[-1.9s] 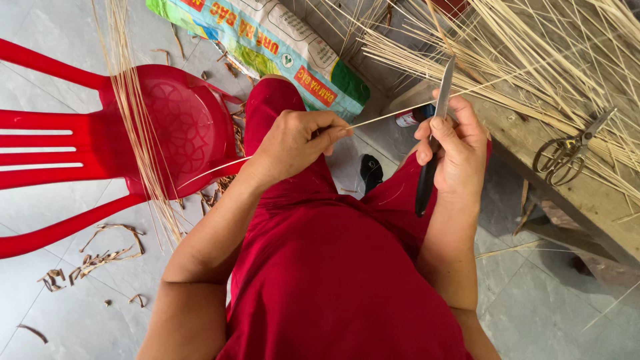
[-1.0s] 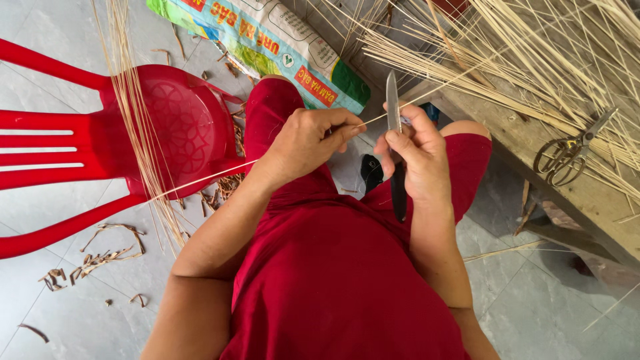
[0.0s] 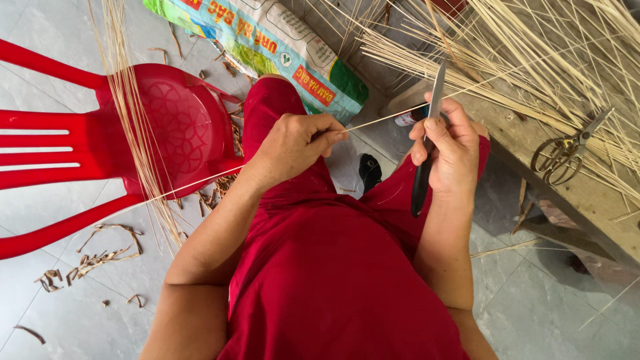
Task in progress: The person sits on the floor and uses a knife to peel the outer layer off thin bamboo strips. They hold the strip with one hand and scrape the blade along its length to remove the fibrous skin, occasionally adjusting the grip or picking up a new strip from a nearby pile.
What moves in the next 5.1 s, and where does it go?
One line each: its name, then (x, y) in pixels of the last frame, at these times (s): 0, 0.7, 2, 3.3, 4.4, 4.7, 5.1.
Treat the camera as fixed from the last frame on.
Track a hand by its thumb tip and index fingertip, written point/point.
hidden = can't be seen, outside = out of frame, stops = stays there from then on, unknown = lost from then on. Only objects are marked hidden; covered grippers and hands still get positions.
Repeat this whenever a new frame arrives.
black-handled knife: (428, 138) (421, 137) (405, 143) (390, 146) (411, 140) (425, 136) (447, 137)
thin bamboo strip: (372, 122) (371, 121) (373, 121) (364, 124) (352, 132) (327, 143) (318, 148)
left hand: (342, 136)/(343, 135) (336, 135)/(339, 132) (353, 133)/(354, 131) (362, 128)/(365, 128) (360, 133)/(362, 132) (355, 134)/(356, 135) (351, 139)/(352, 140)
right hand: (431, 119)/(430, 96) (421, 121)/(420, 98) (399, 124)/(397, 104) (384, 130)/(380, 111) (407, 121)/(404, 103) (426, 115)/(424, 98) (450, 116)/(452, 96)

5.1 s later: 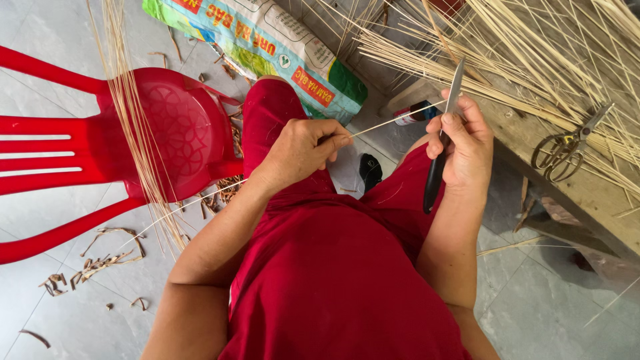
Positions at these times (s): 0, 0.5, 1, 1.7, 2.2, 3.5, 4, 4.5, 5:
black-handled knife: (444, 136) (430, 142) (409, 143) (417, 141) (421, 137) (416, 139) (438, 133) (421, 138) (442, 134)
thin bamboo strip: (315, 149) (319, 146) (319, 149) (349, 132) (354, 126) (365, 122) (375, 120) (385, 115) (382, 118)
left hand: (348, 139)/(349, 140) (346, 130)/(349, 134) (348, 135)/(353, 138) (356, 131)/(358, 131) (343, 131)/(345, 134) (347, 130)/(346, 132) stops
right hand: (447, 115)/(449, 95) (432, 124)/(434, 88) (407, 126)/(401, 103) (415, 123)/(414, 92) (421, 117)/(417, 93) (415, 123)/(411, 93) (443, 112)/(442, 82) (422, 122)/(418, 91) (448, 105)/(448, 76)

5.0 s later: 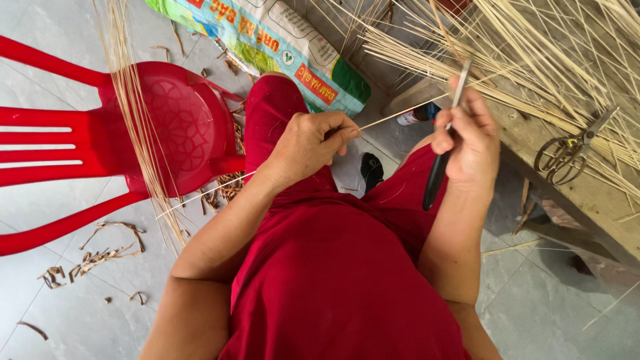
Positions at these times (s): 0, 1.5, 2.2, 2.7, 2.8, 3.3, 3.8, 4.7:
black-handled knife: (448, 135) (417, 142) (438, 139) (397, 152) (389, 154) (408, 148) (400, 151) (437, 140)
thin bamboo strip: (388, 118) (388, 119) (386, 116) (383, 116) (386, 115) (391, 115) (394, 116) (411, 108)
left hand: (355, 132)/(356, 133) (364, 133)/(364, 133) (364, 128)/(365, 131) (361, 127)/(364, 129) (367, 127)/(369, 130) (363, 129)/(364, 130) (358, 130)/(361, 132) (353, 122)/(354, 125)
right hand: (455, 107)/(456, 77) (415, 124)/(408, 101) (444, 118)/(449, 84) (394, 137)/(391, 106) (384, 139)/(376, 116) (409, 129)/(405, 100) (396, 135)/(392, 106) (439, 118)/(440, 88)

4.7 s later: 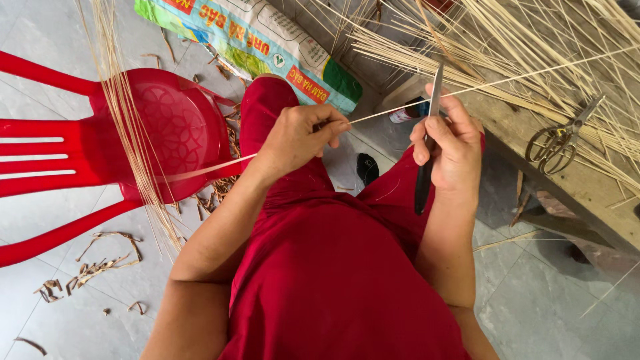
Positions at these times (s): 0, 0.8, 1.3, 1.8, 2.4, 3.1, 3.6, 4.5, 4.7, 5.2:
black-handled knife: (429, 139) (406, 144) (392, 148) (421, 139) (388, 147) (421, 136) (413, 135) (377, 146) (393, 142) (424, 134)
thin bamboo strip: (402, 108) (410, 103) (426, 99) (434, 95) (434, 100) (443, 91) (447, 83) (464, 141) (476, 140) (499, 117)
left hand: (345, 123)/(346, 126) (366, 124)/(368, 123) (364, 119)/(362, 119) (357, 120)/(356, 122) (358, 121)/(357, 119) (351, 124)/(351, 122) (349, 126)/(348, 125) (349, 122)/(345, 117) (347, 122)/(345, 121) (312, 106)/(315, 105)
right hand: (430, 116)/(430, 86) (405, 127)/(405, 92) (386, 134)/(383, 103) (422, 119)/(420, 90) (380, 135)/(373, 107) (420, 115)/(417, 86) (411, 112)/(406, 89) (367, 132)/(360, 109) (387, 123)/(380, 96) (430, 109)/(424, 86)

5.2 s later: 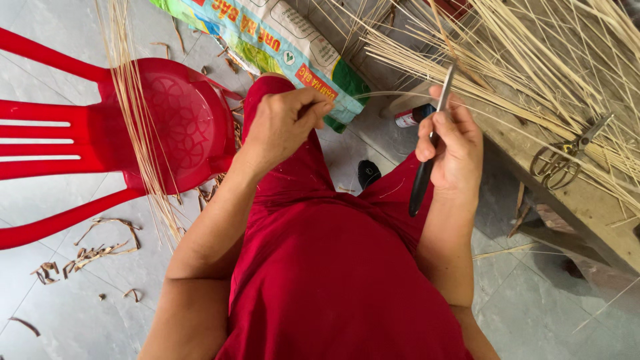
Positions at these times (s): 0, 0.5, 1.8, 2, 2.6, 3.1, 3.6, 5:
black-handled knife: (433, 139) (424, 140) (432, 144) (485, 154) (406, 143) (465, 137) (440, 138) (413, 144)
thin bamboo strip: (510, 126) (527, 116) (534, 99) (282, 133) (274, 162) (138, 110) hidden hidden
left hand: (325, 105)/(328, 103) (372, 117)/(376, 119) (329, 125)/(337, 123) (266, 136)/(273, 137) (342, 134)/(350, 135) (126, 72)/(145, 72) (4, 99)/(22, 89) (146, 150)/(116, 138)
right hand: (442, 114)/(437, 92) (428, 122)/(427, 90) (440, 120)/(429, 100) (522, 116)/(517, 99) (411, 117)/(399, 106) (484, 109)/(481, 88) (452, 107)/(446, 93) (418, 116)/(414, 98)

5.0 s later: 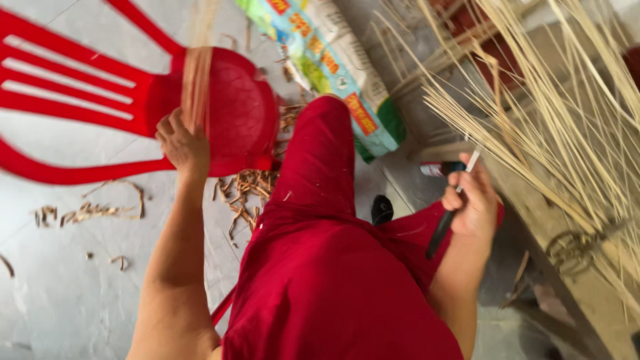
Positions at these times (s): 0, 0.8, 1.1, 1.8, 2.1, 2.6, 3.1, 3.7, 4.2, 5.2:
black-handled knife: (455, 200) (439, 193) (442, 190) (444, 188) (443, 192) (479, 211) (552, 245) (436, 227) (459, 225) (517, 249)
long bamboo strip: hidden hidden hidden hidden hidden (588, 135) (521, 180) (515, 172) (536, 167) (540, 186)
left hand: (201, 126)/(181, 108) (476, 15)/(477, 9) outside outside outside outside (394, 22)/(395, 29) (510, 203)/(536, 174) (497, 183)/(528, 163) (492, 198)/(538, 178)
right hand: (468, 176)/(468, 159) (448, 165)/(440, 155) (449, 162)/(442, 151) (451, 161)/(442, 149) (447, 164)/(439, 152) (490, 188)/(498, 164) (554, 225)/(551, 211) (426, 184)/(421, 192) (482, 193)/(458, 185) (554, 231)/(555, 184)

